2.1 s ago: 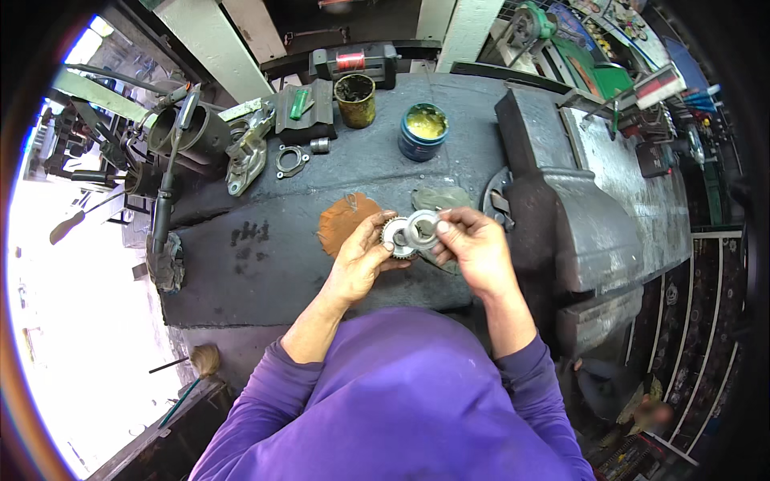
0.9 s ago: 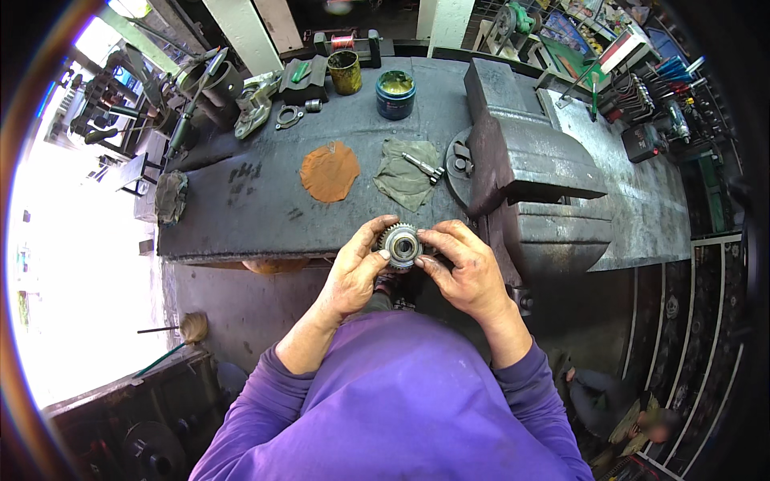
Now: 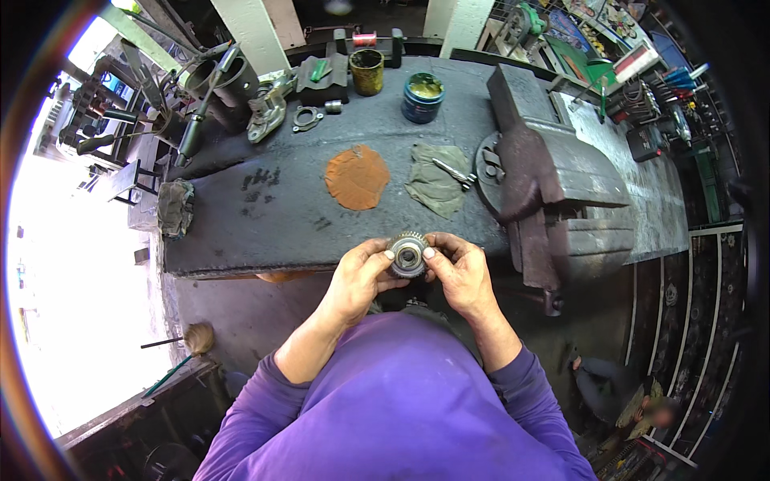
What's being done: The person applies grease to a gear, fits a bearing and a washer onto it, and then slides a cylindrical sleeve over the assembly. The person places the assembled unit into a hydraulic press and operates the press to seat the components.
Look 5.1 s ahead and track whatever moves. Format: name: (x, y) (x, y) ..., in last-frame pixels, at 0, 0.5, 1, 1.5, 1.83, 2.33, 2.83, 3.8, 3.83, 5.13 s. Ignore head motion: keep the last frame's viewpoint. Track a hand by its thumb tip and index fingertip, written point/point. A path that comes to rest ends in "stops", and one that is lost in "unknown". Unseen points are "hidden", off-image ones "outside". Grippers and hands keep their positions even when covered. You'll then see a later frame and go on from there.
toothed steel gear: (408, 254) (387, 227) (409, 204) (406, 189) (406, 188) (410, 184) (409, 186) (410, 192) (410, 192) (508, 136)
flat steel washer: (408, 256) (388, 228) (409, 203) (407, 182) (406, 181) (412, 190) (410, 190) (410, 195) (410, 195) (504, 127)
left hand: (388, 250)/(399, 242) (370, 220)/(377, 216) (389, 199)/(401, 200) (385, 174)/(399, 188) (385, 173)/(400, 184) (392, 182)/(396, 178) (392, 183)/(394, 180) (392, 183)/(395, 188) (392, 183)/(395, 188) (478, 109)/(494, 131)
right hand: (423, 250)/(418, 242) (401, 219)/(395, 214) (425, 200)/(415, 199) (424, 179)/(414, 188) (427, 176)/(414, 186) (428, 183)/(419, 175) (424, 184)/(418, 176) (425, 185)/(417, 181) (425, 185)/(417, 181) (585, 285)/(597, 261)

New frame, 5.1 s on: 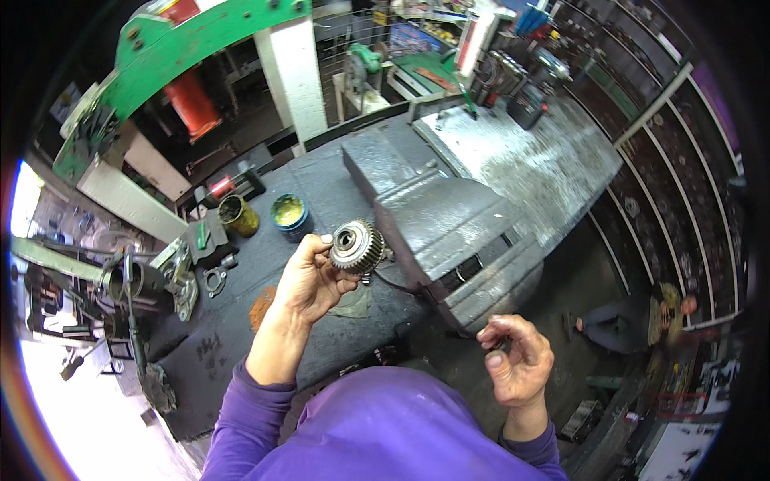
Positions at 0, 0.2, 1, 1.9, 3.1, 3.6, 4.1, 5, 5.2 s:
toothed steel gear: (357, 247) (419, 271) (451, 273) (441, 277) (448, 279) (451, 276) stops
flat steel washer: (350, 240) (414, 267) (451, 270) (439, 274) (454, 277) (456, 272) (456, 274) (451, 267) (451, 270)
left hand: (323, 234)/(347, 243) (383, 253)/(404, 262) (426, 322)/(411, 284) (456, 284)/(426, 260) (458, 304)/(437, 251) (466, 300)/(439, 250) (432, 281)/(438, 258) (428, 272)/(429, 245) (448, 312)/(398, 268)
right hand: (481, 356)/(493, 319) (528, 327)/(533, 306) (529, 328)/(533, 318) (542, 283)/(541, 275) (471, 288)/(451, 265) (466, 285)/(460, 259) (469, 288)/(458, 260) (465, 245)/(454, 242) (517, 241)/(509, 229)

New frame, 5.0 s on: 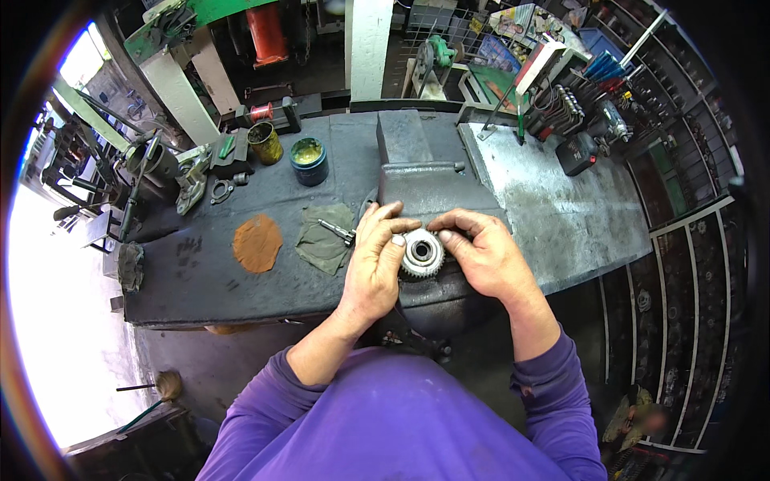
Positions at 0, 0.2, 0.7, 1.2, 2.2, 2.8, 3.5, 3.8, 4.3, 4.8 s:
toothed steel gear: (420, 255) (417, 253) (416, 255) (419, 260) (424, 265) (434, 243) (297, 289) (384, 287) (428, 276) (493, 275)
flat steel washer: (421, 250) (418, 251) (417, 252) (422, 258) (427, 260) (434, 236) hidden hidden hidden (440, 283)
left hand: (397, 245)/(409, 221) (396, 287)/(371, 230) (422, 283)/(389, 207) (414, 293)/(384, 217) (417, 300)/(395, 223) (448, 267)/(442, 209) (286, 265)/(311, 271) (327, 246)/(362, 280) (396, 263)/(414, 288) (380, 268)/(397, 282)
right hand: (442, 234)/(434, 228) (498, 254)/(494, 237) (489, 321)/(491, 314) (466, 377)/(466, 382) (469, 362)/(467, 364) (465, 354)/(463, 356) (281, 306)/(286, 259) (354, 301)/(393, 251) (406, 292)/(431, 242) (474, 290)/(522, 238)

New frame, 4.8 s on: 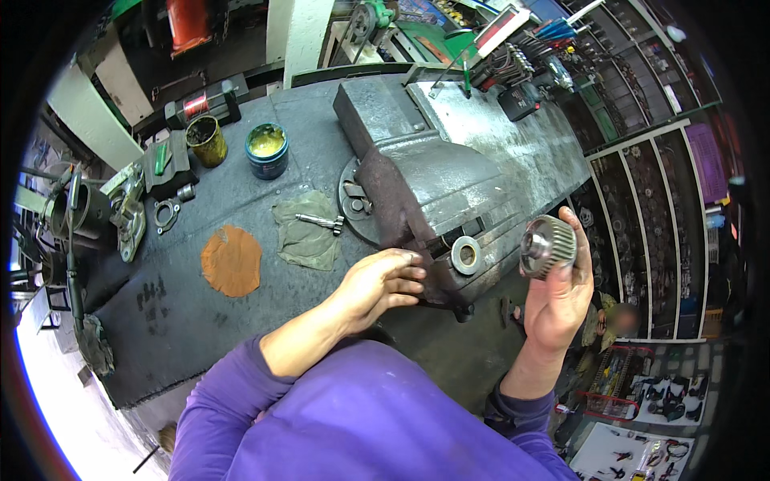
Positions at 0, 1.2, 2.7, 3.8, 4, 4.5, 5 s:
toothed steel gear: (549, 247) (375, 277) (261, 276) (261, 283) stops
flat steel washer: (466, 254) (253, 261) (249, 283) (252, 288) stops
left hand: (405, 254)/(418, 262) (244, 276)/(258, 255) (260, 307)/(236, 264) (252, 315)/(238, 276) stops
right hand: (560, 267)/(560, 211) (410, 256)/(358, 249) (267, 303)/(258, 247) (267, 311)/(257, 254) stops

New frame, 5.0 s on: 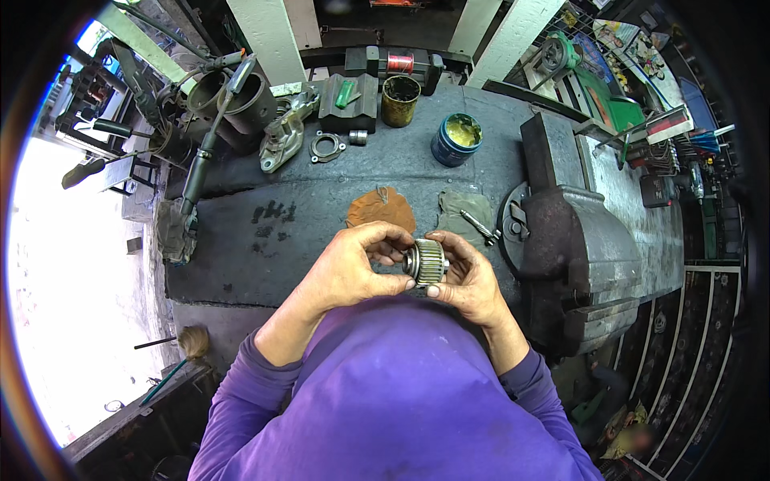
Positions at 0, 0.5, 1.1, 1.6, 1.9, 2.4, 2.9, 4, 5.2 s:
toothed steel gear: (427, 262) (428, 265) (431, 265) (436, 267) (437, 263) (422, 256) (413, 263) (405, 265) (400, 275)
flat steel washer: (413, 261) (414, 265) (418, 265) (424, 268) (432, 265) (423, 261) (414, 266) (407, 265) hidden
left hand: (406, 287)/(407, 242) (405, 290)/(413, 246) (408, 287)/(418, 248) (410, 283)/(431, 249) (421, 261)/(426, 252) (404, 250)/(401, 243) (397, 256)/(400, 247) (392, 252)/(398, 256) (379, 255)/(401, 277)
right hand: (427, 291)/(428, 233) (426, 293)/(427, 235) (438, 284)/(428, 236) (460, 273)/(427, 243) (471, 259)/(424, 233) (442, 243)/(421, 234) (422, 251)/(413, 242) (418, 249)/(410, 249) (422, 254)/(408, 270)

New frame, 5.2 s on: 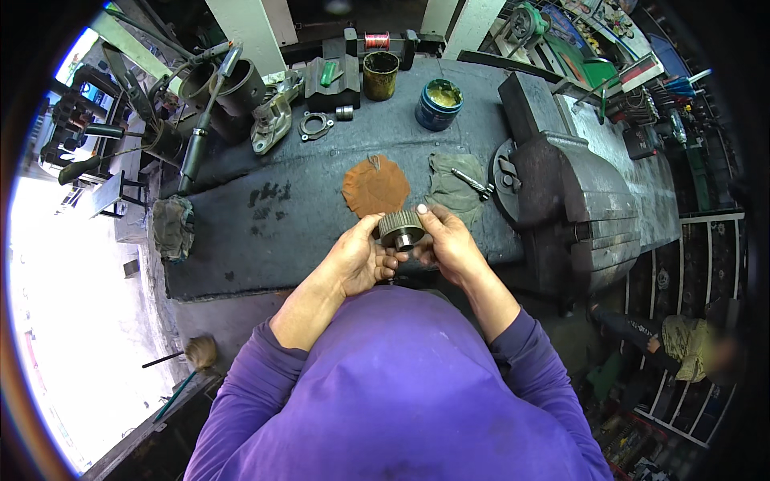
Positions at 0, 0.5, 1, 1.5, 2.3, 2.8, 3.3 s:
toothed steel gear: (401, 228) (408, 248) (456, 255) (504, 269) (604, 224) stops
flat steel washer: hidden hidden hidden (509, 269) (611, 224) stops
left hand: (378, 212)/(402, 231) (388, 233)/(411, 254) (433, 237)/(460, 255) (505, 291)/(484, 239) (567, 238)/(571, 168) (377, 325)/(370, 309) (351, 306)/(346, 289)
right hand: (420, 204)/(408, 224) (426, 239)/(413, 230) (474, 250)/(459, 229) (519, 276)/(506, 250) (557, 309)/(557, 302) (469, 303)/(467, 292) (471, 185)/(474, 180)

